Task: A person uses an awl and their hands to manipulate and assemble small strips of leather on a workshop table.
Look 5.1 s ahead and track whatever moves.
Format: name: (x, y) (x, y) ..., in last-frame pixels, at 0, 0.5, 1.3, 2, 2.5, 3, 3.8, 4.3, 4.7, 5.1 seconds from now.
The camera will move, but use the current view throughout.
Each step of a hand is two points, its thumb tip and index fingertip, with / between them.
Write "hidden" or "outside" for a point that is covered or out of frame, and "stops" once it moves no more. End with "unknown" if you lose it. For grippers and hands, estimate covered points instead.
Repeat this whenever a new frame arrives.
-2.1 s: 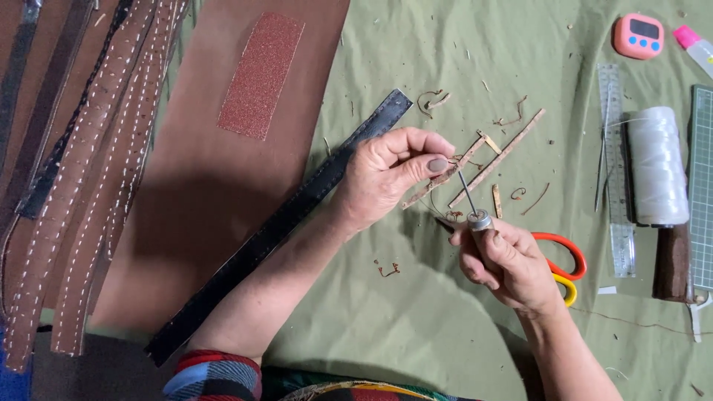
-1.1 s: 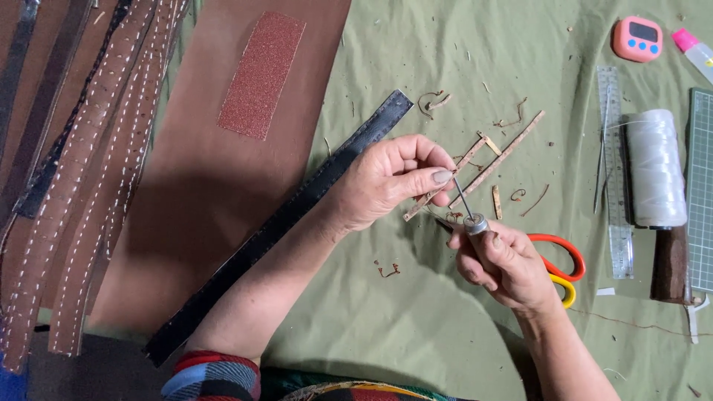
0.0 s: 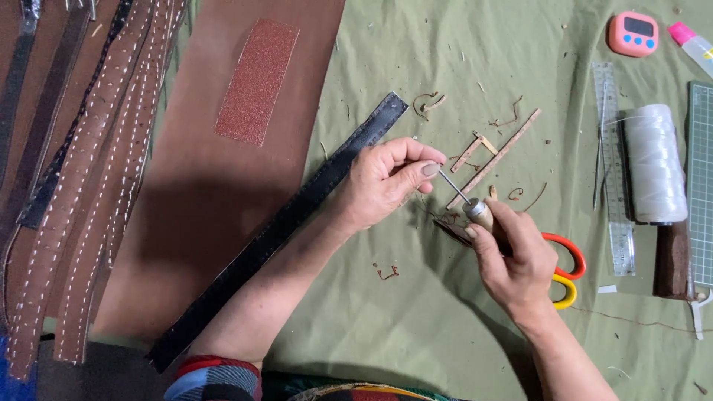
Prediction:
wooden-handled awl: (475, 208) (464, 211) (467, 202) (452, 192) (446, 196) (452, 197) (494, 185) (494, 182) (481, 200) (463, 198)
thin tan leather strip: hidden hidden hidden (418, 170) (419, 172) (431, 167) (451, 157) (444, 156) (437, 165) hidden
long brown thread: hidden hidden hidden hidden (419, 181) (422, 195) stops
left hand: (435, 163)/(440, 154) (429, 167)/(435, 162) (428, 162)/(433, 155) (413, 151)/(419, 145) (420, 148)/(425, 149) (426, 150)/(431, 154) (431, 169)/(440, 158) (419, 149)/(420, 141) (428, 163)/(418, 129) (427, 155)/(432, 153)
right hand: (469, 226)/(486, 202) (469, 226)/(465, 218) (464, 214)/(469, 199) (454, 201)/(449, 203) (447, 211)/(445, 197) (467, 199)/(455, 222) (511, 185)/(506, 214) (509, 182)/(505, 208) (496, 204)/(483, 212) (462, 218)/(470, 193)

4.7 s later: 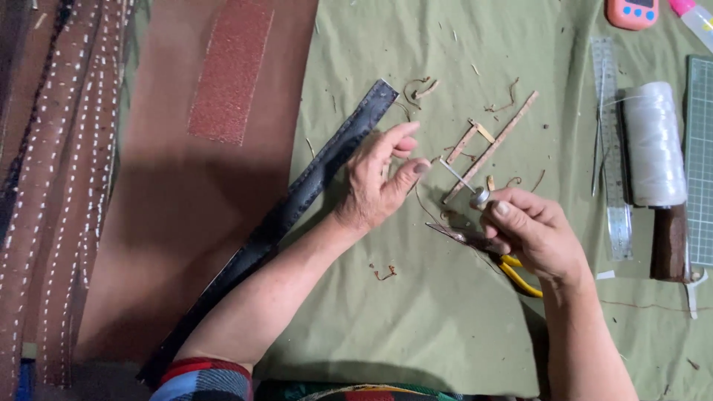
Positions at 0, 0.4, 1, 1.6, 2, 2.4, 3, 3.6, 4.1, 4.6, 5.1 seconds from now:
wooden-handled awl: (480, 197) (461, 195) (459, 198) (454, 205) (458, 205) (453, 208) (446, 186) (444, 195) (452, 208) (455, 206) (481, 188)
thin tan leather strip: (432, 162) hidden hidden hidden hidden hidden hidden hidden hidden hidden (392, 180)
long brown thread: (421, 200) (419, 195) (418, 191) (412, 194) (415, 198) (416, 193) (416, 183) (419, 185) (421, 193) (420, 194) (417, 183)
left hand: (425, 164)/(412, 126) (423, 155)/(428, 152) (421, 149)/(425, 148) (424, 154)/(427, 155) (428, 158)/(434, 156) (426, 155)/(434, 162) (407, 143)/(411, 147) (413, 144)/(415, 148) (423, 154)/(425, 161) (422, 153)/(424, 159) (380, 122)/(402, 128)
right hand: (497, 202)/(483, 210) (460, 217)/(468, 189) (445, 220)/(469, 186) (456, 218)/(448, 216) (454, 217)/(453, 209) (456, 215)/(444, 227) (452, 214)/(472, 194) (464, 220)/(454, 230) (471, 213)/(450, 230) (460, 224)/(456, 215) (487, 201)/(485, 199)

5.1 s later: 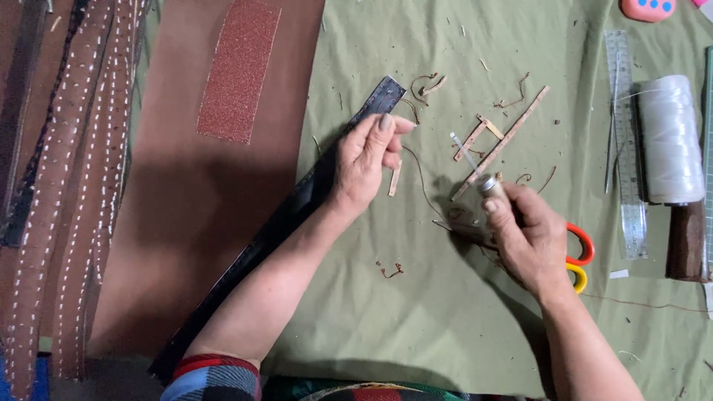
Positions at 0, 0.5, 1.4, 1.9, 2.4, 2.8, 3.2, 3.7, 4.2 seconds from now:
wooden-handled awl: (488, 185) (559, 151) (536, 149) stops
long brown thread: (422, 180) (423, 188) (425, 185) (420, 181) (422, 189) (427, 202) (417, 160) (417, 166) (495, 170)
left hand: (384, 119)/(406, 125) (402, 140)/(421, 127) (389, 123)/(403, 114) (389, 127)/(400, 115) (405, 140)/(420, 134) (425, 157)/(443, 149) (435, 213)/(431, 221) (450, 204)/(451, 204) (424, 162)/(421, 163)
right hand: (493, 199)/(492, 196) (553, 161)/(567, 165) (529, 193)/(529, 179) (442, 223)/(442, 216) (460, 210)/(470, 202) (441, 220)/(441, 220) (476, 196)/(481, 187) (444, 220)/(450, 202) (571, 178)/(570, 177)

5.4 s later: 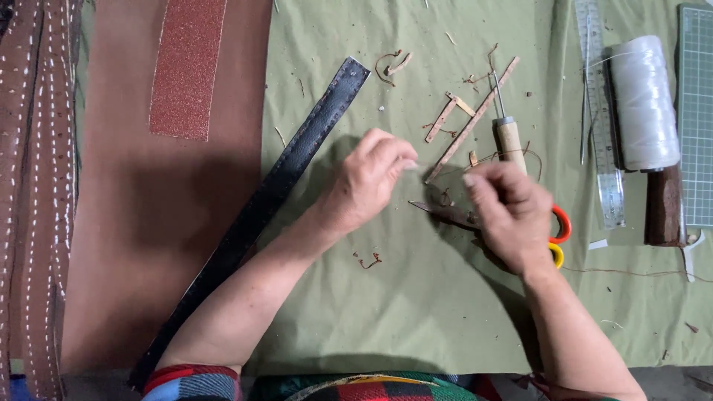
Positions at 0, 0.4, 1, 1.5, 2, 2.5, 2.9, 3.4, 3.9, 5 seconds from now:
short tan leather strip: (474, 160) (474, 160) (474, 160) (479, 150) (486, 134) (525, 105) (523, 118) (512, 130) (461, 126) hidden
long brown thread: (446, 168) (527, 118) (534, 151) (660, 135) (507, 152) (537, 123) (522, 136) (511, 149) (506, 140) (505, 145)
left hand: (411, 158)/(414, 154) (356, 128)/(352, 140) (388, 164)/(381, 142) (463, 174)/(466, 181) (484, 141)/(496, 114) (524, 124)/(541, 81) (509, 132)/(524, 119) (513, 138)/(528, 124) (480, 126)/(499, 126) (493, 130)/(502, 133)
right hand: (471, 175)/(469, 176) (549, 136)/(548, 146) (563, 134)/(562, 147) outside/(696, 140) (530, 153)/(527, 154) (553, 128)/(544, 130) (540, 129)/(533, 134) (535, 126)/(518, 136) (538, 131)/(525, 148) (501, 156)/(527, 104)

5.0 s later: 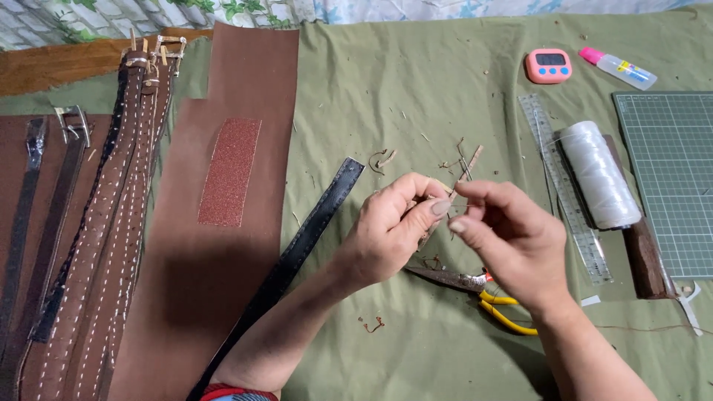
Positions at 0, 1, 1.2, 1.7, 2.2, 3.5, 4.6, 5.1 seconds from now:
short tan leather strip: hidden (434, 202) (435, 203) (437, 204) hidden (396, 225) (396, 214) (392, 211)
long brown thread: (451, 218) (460, 233) (459, 239) (455, 229) (457, 223) (447, 245) (440, 250) (439, 252)
long metal needle: (554, 191) (554, 191) (554, 191) (554, 191) (554, 191) (554, 191) (554, 191) (469, 192)
left hand: (437, 208)/(445, 210) (444, 207)/(449, 187) (454, 213)/(464, 195) (449, 215)/(448, 191) (442, 210)/(434, 214) (396, 213)/(399, 215) (395, 215)/(397, 207) (389, 213)/(392, 205)
right hand: (454, 226)/(463, 188) (470, 209)/(466, 203) (466, 214)/(461, 210) (464, 211)/(462, 202) (479, 217)/(479, 212) (540, 186)/(545, 180) (559, 205)/(559, 191) (507, 207)/(506, 190)

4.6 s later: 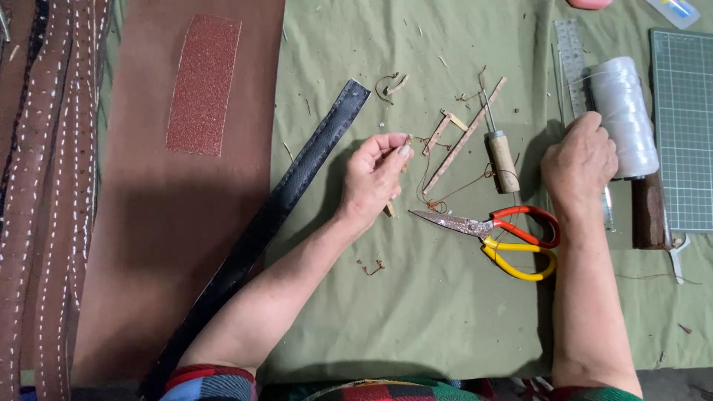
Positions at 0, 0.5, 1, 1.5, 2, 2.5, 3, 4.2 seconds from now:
short tan leather strip: (407, 150) (402, 146) (403, 148) (389, 138) (392, 140) (405, 146) (412, 152) (416, 158)
long brown thread: (451, 193) (451, 195) (454, 193) (411, 141) (420, 136) (425, 161) (425, 179) (425, 185)
long metal needle: (559, 95) (536, 125) (536, 153) (436, 127) (459, 133) (469, 147) (456, 148) (453, 147)
left hand: (405, 151)/(406, 142) (399, 148)/(401, 139) (401, 150)/(403, 138) (387, 138)/(386, 129) (392, 141)/(390, 130) (404, 157)/(401, 137) (414, 162)/(411, 148) (421, 166)/(415, 146)
right hand: (573, 151)/(578, 136) (532, 149)/(534, 129) (524, 161)/(521, 148) (427, 145)/(427, 131) (445, 134)/(444, 121) (431, 149)/(443, 141) (422, 153)/(434, 147) (426, 154)/(436, 150)

